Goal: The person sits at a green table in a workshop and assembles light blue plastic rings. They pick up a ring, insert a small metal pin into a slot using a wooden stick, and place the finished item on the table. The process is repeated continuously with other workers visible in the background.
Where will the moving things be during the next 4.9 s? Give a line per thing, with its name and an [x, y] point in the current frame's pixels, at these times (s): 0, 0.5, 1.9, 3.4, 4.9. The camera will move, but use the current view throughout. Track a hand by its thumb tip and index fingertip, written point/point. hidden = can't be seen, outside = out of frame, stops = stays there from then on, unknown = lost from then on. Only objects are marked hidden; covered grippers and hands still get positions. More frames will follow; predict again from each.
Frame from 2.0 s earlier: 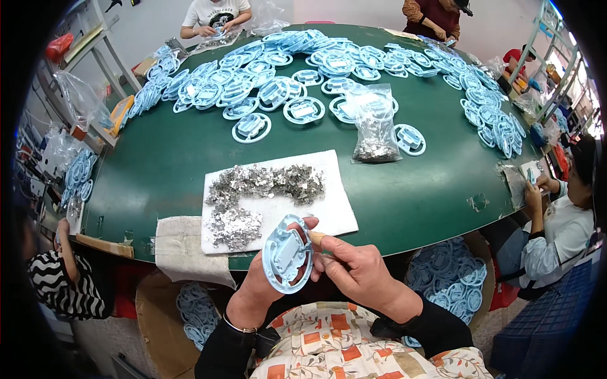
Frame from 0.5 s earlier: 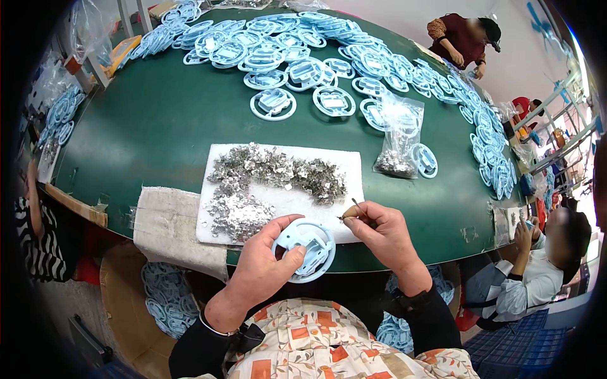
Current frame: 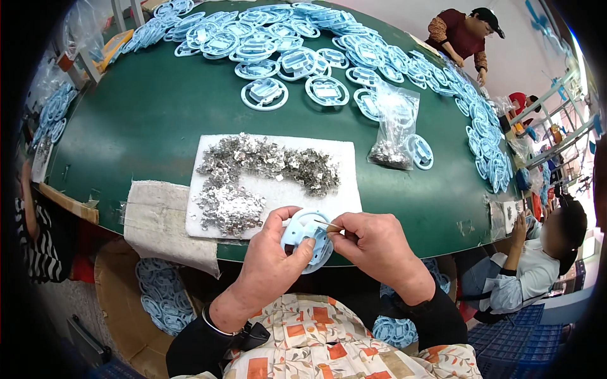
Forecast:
light blue plastic ring: [307, 241] [308, 240] [296, 249] [292, 278] [304, 253]
thin stick tool: [328, 225] [330, 213] [347, 234] [328, 229] [319, 229]
left hand: [311, 243]/[299, 214] [310, 241]/[299, 215] [290, 228]/[317, 231] [289, 231]/[299, 238] [296, 222]/[297, 215]
right hand: [334, 235]/[337, 231] [326, 232]/[334, 228] [320, 242]/[324, 233] [311, 233]/[309, 225] [316, 238]/[319, 232]

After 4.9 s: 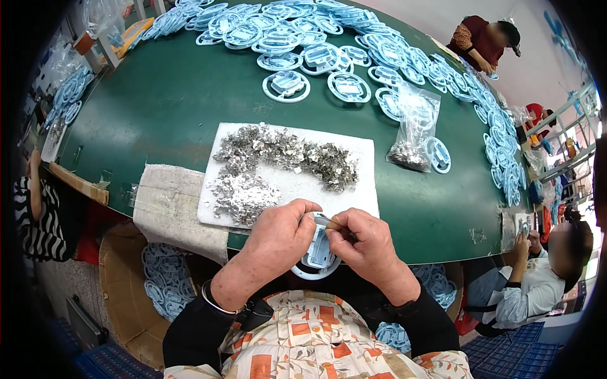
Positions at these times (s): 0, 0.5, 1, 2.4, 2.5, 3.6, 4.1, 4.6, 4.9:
light blue plastic ring: [317, 248] [317, 247] [318, 246] [317, 241] [317, 242] [328, 239] [344, 260] [322, 249] [314, 254]
thin stick tool: [334, 225] [336, 226] hidden hidden hidden [375, 221] [375, 230] [380, 234] [354, 235]
left hand: [310, 216]/[312, 209] [309, 216]/[312, 210] [309, 215]/[312, 209] [309, 209]/[313, 206] [308, 211]/[312, 206] [315, 206]/[328, 204] [327, 231]/[340, 216] [325, 240]/[345, 225] [322, 251]/[345, 234]
right hand: [330, 234]/[334, 228] [330, 235]/[335, 228] [347, 246]/[336, 226] [364, 248]/[339, 229] [362, 246]/[338, 227] [369, 236]/[360, 225] [372, 246]/[360, 244] [375, 248]/[360, 238] [338, 250]/[341, 247]

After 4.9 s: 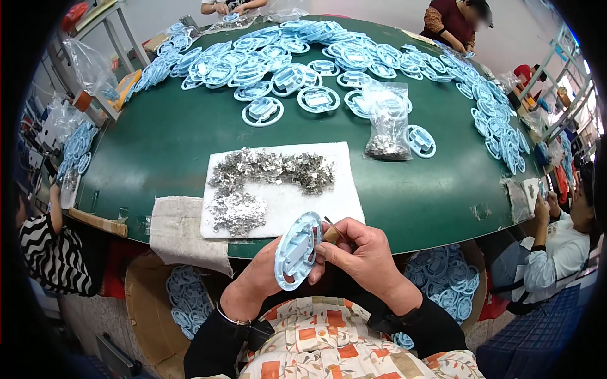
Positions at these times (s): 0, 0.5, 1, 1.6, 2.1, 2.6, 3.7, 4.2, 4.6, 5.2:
light blue plastic ring: [298, 250] [299, 255] [250, 256] [155, 302] hidden hidden hidden hidden hidden hidden
light blue plastic ring: [263, 111] [263, 111] [263, 111] [263, 111] [263, 111] [275, 112] [345, 209] [327, 255] [312, 262] [309, 259]
thin stick tool: [335, 229] [330, 222] [347, 213] [386, 190] [380, 200] [380, 206] [375, 193] [361, 225] [337, 216] [272, 177]
left hand: [301, 245]/[326, 229] [299, 244]/[324, 229] [227, 234]/[295, 231] [147, 296]/[155, 289] [164, 172]/[163, 161] [280, 110]/[271, 99] [333, 233]/[352, 183] [308, 247]/[314, 233] [302, 241]/[311, 236] [293, 237]/[301, 233]
right hand: [321, 244]/[326, 242] [314, 246]/[322, 241] [344, 223]/[337, 236] [384, 198]/[376, 210] [376, 207]/[372, 214] [376, 212]/[373, 218] [361, 214]/[353, 209] [347, 245]/[339, 241] [325, 231]/[323, 221] [282, 185]/[283, 178]

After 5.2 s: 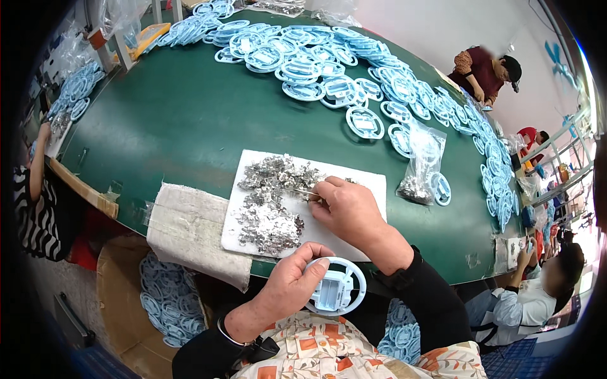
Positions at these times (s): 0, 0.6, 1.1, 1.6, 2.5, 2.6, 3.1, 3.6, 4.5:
light blue plastic ring: [334, 286] [337, 278] [336, 281] [333, 280] [338, 276] [336, 273] [346, 234] [349, 267] [347, 255]
thin stick tool: [307, 193] [350, 202] [352, 234] [350, 244] [370, 226] [379, 225] [376, 250] [390, 251] [388, 246]
small metal pin: hidden [335, 209] [345, 242] [346, 247] [357, 241] [364, 241] [363, 266] [379, 265] [372, 255]
left hand: [324, 264]/[330, 259] [328, 249]/[340, 243] [336, 241]/[342, 244] [342, 248]/[340, 248] [338, 247]/[343, 244] [329, 243]/[340, 237] [318, 223]/[325, 206] [354, 269]/[344, 239] [342, 250]/[340, 227]
right hand: [316, 205]/[319, 198] [344, 216]/[344, 208] [355, 249]/[358, 241] [355, 257]/[358, 245] [362, 240]/[359, 241] [370, 241]/[367, 241] [369, 267]/[368, 268] [384, 266]/[382, 262] [377, 259]/[376, 255]

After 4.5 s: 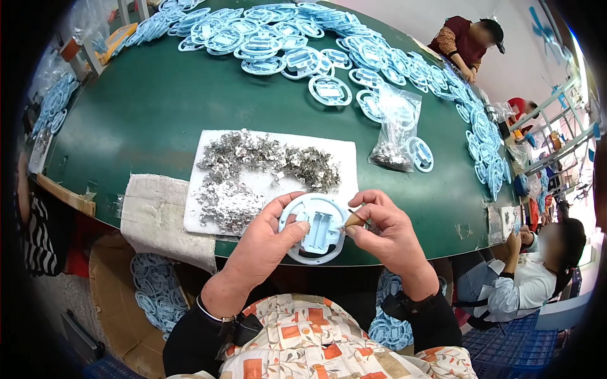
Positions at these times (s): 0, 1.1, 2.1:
light blue plastic ring: [315, 229] [333, 234] [318, 232]
thin stick tool: [358, 217] [373, 215] [337, 221]
left hand: [306, 224]/[305, 199] [344, 229]/[334, 202] [321, 225]/[317, 204]
right hand: [348, 232]/[347, 227] [366, 236]/[363, 233] [344, 229]/[350, 224]

